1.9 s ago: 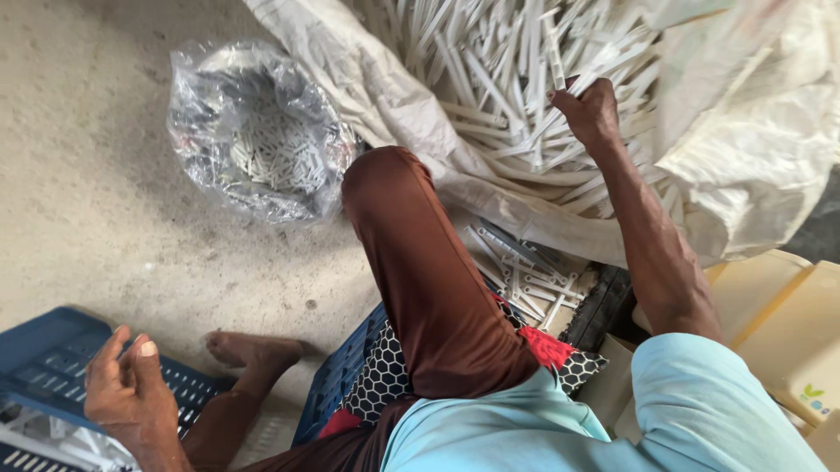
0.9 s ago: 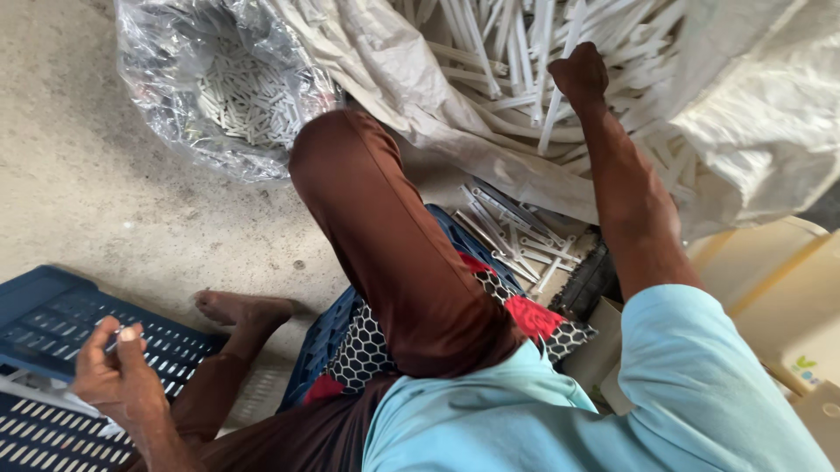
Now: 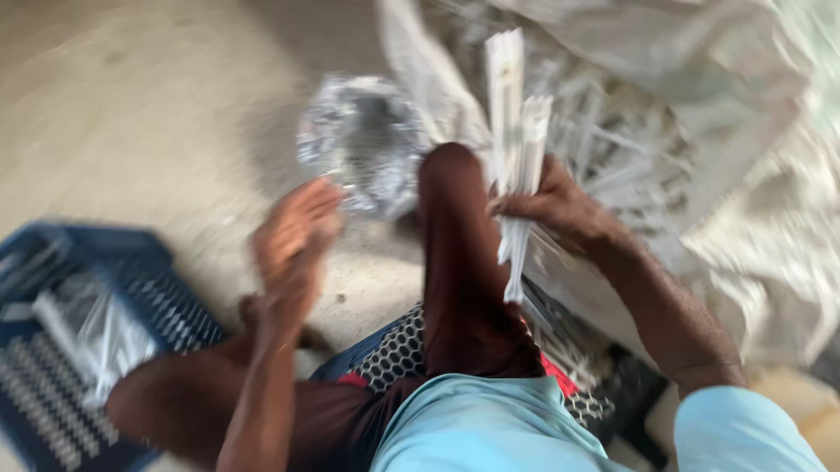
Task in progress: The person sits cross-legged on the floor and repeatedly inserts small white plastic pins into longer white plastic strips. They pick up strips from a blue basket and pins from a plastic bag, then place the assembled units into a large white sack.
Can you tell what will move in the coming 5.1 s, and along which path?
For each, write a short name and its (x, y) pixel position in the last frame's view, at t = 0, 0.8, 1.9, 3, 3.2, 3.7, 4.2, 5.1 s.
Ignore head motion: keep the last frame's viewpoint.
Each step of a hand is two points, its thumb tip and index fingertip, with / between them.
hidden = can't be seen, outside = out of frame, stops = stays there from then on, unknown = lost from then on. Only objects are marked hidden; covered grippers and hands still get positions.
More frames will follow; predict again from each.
bundle of white plastic strips: (505, 125) (309, 211) (257, 267) (256, 270) (259, 271) stops
bundle of white plastic strips: (526, 197) (293, 244) (228, 273) (235, 274) stops
left hand: (327, 223)/(318, 182) (312, 271)/(292, 244) (248, 275)/(250, 273) (255, 274)/(254, 273) stops
right hand: (497, 210)/(498, 199) (290, 233)/(306, 243) (311, 185)/(311, 195) (306, 215)/(304, 208) (307, 218)/(305, 213) (301, 203)/(325, 214) (297, 208)/(321, 214) (302, 212)/(325, 211)

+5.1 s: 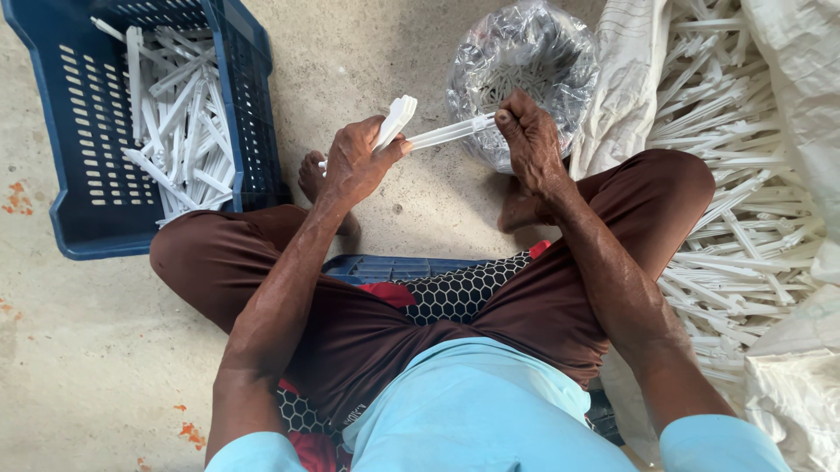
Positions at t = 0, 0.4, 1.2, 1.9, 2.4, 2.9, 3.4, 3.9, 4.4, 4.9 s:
bundle of white plastic strips: (390, 130) (389, 131) (384, 135) (381, 144) (374, 153) (373, 152) (372, 152) (371, 154) (372, 160) (366, 159)

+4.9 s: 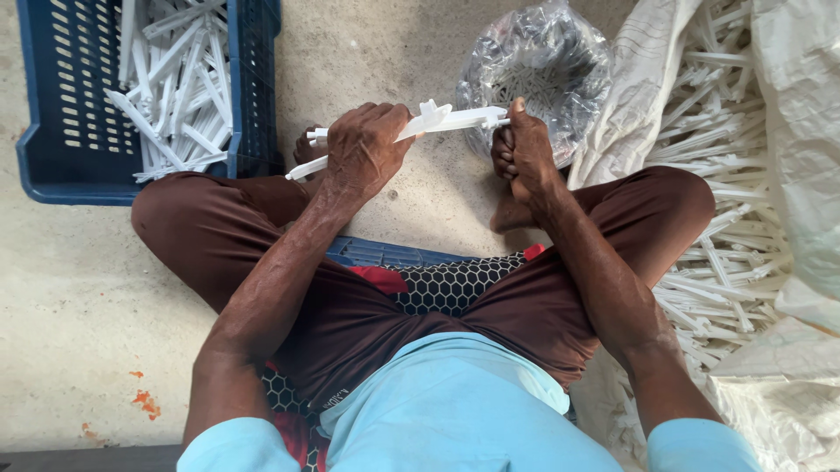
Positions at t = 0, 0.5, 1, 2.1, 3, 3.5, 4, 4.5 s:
bundle of white plastic strips: (408, 126) (67, 106) hidden hidden hidden hidden hidden hidden
bundle of white plastic strips: (374, 140) (92, 58) (411, 142) (413, 150) (413, 156) (415, 157) (414, 173) (409, 163)
small white plastic pins: hidden (504, 148) (515, 131) (520, 134) (505, 146) (503, 148) (500, 151) (497, 153)
left hand: (416, 134)/(402, 127) (129, 7)/(110, 10) (434, 141)/(432, 130) (447, 149)/(447, 140) (448, 155)/(449, 149) (452, 154)/(452, 152) (447, 160)/(449, 172) (447, 160)/(446, 161)
right hand: (523, 103)/(517, 144) (503, 145)/(506, 129) (520, 118)/(516, 114) (518, 131)/(514, 131) (499, 146)/(501, 134) (503, 137)/(508, 139) (498, 152)/(507, 146) (498, 149)/(502, 141)

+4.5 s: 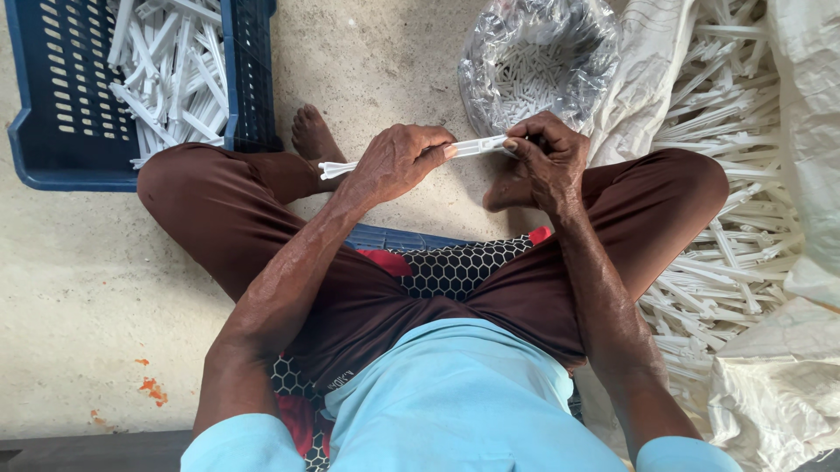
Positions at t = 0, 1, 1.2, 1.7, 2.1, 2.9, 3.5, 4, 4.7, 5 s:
bundle of white plastic strips: (415, 156) (404, 156) (400, 155) (394, 167) (394, 164) (400, 158) stops
left hand: (455, 154)/(453, 154) (468, 154)/(452, 159) (468, 158)/(452, 151) (462, 160)/(453, 155) (469, 161)/(454, 160) stops
right hand: (507, 141)/(511, 132) (487, 140)/(498, 155) (484, 143)/(497, 156) (484, 156)/(487, 151) (479, 149)/(488, 151) (489, 150)/(491, 141) (490, 152)/(495, 142) (495, 150)/(497, 140) (492, 134)/(499, 145) (500, 135)/(500, 147)

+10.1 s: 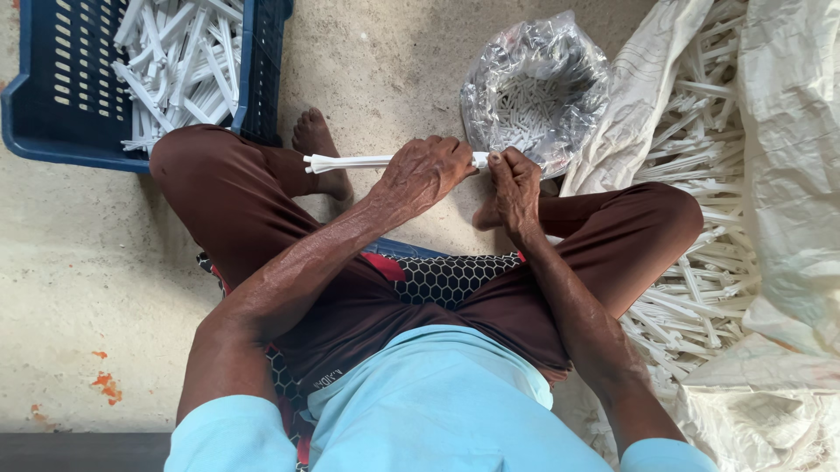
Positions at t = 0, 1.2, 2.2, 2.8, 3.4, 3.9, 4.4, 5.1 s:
bundle of white plastic strips: (396, 161) outside hidden hidden hidden hidden hidden hidden
bundle of white plastic strips: hidden hidden (616, 269) (665, 309) (493, 141) (434, 147) (428, 158) (433, 160)
left hand: (473, 172)/(455, 161) outside (392, 86)/(391, 53) (449, 86)/(449, 54) (506, 148)/(507, 134) (461, 138)/(452, 138) (469, 153)/(457, 159) (473, 159)/(464, 166)
right hand: (495, 155)/(499, 180) (570, 135)/(568, 143) (592, 284)/(595, 279) (657, 302)/(667, 310) (492, 165)/(502, 142) (536, 149)/(544, 129) (561, 144)/(564, 139) (523, 159)/(526, 148)

